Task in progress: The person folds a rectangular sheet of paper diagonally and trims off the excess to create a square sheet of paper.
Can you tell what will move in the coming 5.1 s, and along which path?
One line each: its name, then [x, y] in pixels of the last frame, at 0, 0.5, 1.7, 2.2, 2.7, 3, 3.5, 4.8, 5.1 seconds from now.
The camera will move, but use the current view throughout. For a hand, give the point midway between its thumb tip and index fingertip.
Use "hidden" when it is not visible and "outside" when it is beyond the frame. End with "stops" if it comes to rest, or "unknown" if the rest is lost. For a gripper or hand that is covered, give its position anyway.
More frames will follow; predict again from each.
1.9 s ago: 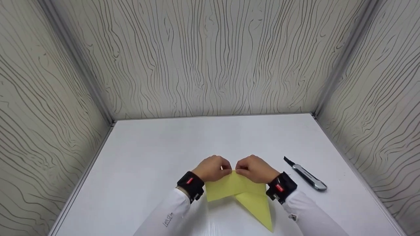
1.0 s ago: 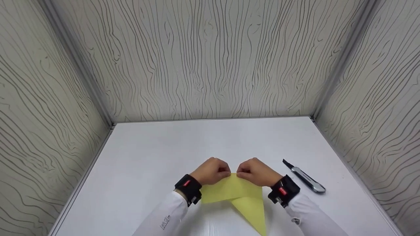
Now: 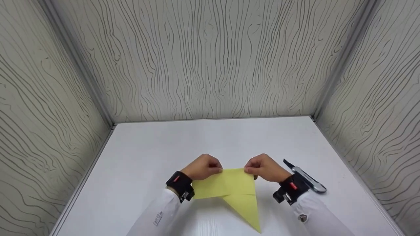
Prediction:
yellow sheet of paper: [231, 190] [234, 190] [236, 187] [233, 183] [232, 181] [234, 174] [235, 172] [233, 172] [230, 171]
left hand: [226, 177] [221, 179] [211, 175] [207, 170] [207, 164] [208, 160] [242, 192] [232, 204] [231, 204]
right hand: [249, 177] [254, 177] [258, 175] [259, 174] [260, 174] [263, 173] [262, 174] [273, 176] [283, 171]

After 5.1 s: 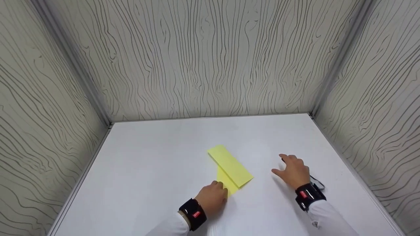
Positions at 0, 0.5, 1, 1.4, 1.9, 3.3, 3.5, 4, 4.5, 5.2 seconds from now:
yellow sheet of paper: [228, 169] [226, 169] [226, 169] [226, 169] [226, 168] [225, 169] [222, 170] stops
black and silver utility knife: [311, 178] [299, 171] [300, 171] [294, 168] [276, 166] [261, 188] stops
left hand: [229, 202] [228, 203] [227, 204] [228, 204] [228, 202] [225, 203] [226, 203] [234, 193] [237, 193] [234, 197]
right hand: [281, 168] [301, 177] [304, 183] [296, 179] [280, 175] [265, 197] stops

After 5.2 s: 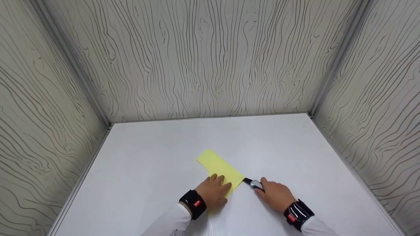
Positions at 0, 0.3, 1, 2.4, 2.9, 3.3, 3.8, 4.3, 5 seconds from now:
left hand: [234, 197] [234, 197] [233, 198] [230, 193] stops

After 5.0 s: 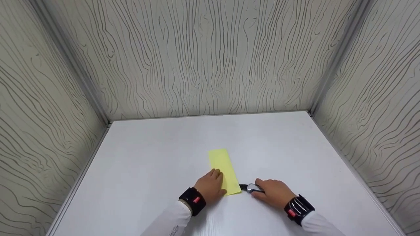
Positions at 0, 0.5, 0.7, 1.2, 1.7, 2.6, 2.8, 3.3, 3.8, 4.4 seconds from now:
black and silver utility knife: [255, 189] [254, 188] [252, 187] [253, 186] [253, 185] [252, 182] [250, 182] [249, 180] stops
right hand: [260, 198] [258, 196] [258, 196] [257, 195] [258, 193] [256, 192] [255, 190] [254, 189] stops

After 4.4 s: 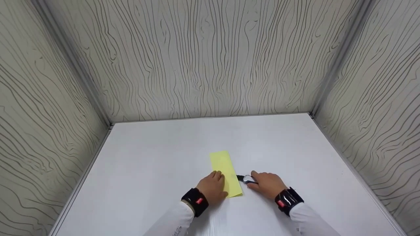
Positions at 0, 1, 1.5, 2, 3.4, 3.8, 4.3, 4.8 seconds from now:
yellow sheet of paper: [226, 174] [226, 174] [226, 174] [226, 174] [228, 186] stops
left hand: [230, 190] [230, 190] [230, 190] [230, 190] [230, 201] [232, 200] [231, 205] [231, 204]

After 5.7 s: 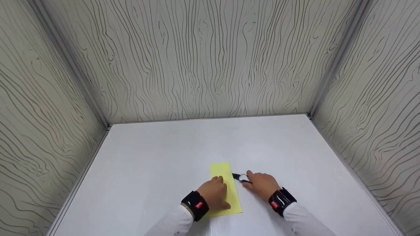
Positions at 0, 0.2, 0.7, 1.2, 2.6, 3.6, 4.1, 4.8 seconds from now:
black and silver utility knife: [246, 179] [246, 178] [246, 177] [246, 175] [243, 171] [256, 165] [279, 164] [291, 167]
left hand: [230, 206] [230, 207] [230, 207] [230, 207] [229, 207] [230, 201] [228, 195] [219, 203]
right hand: [251, 188] [250, 187] [250, 185] [250, 183] [248, 178] [262, 172] [284, 173] [296, 174]

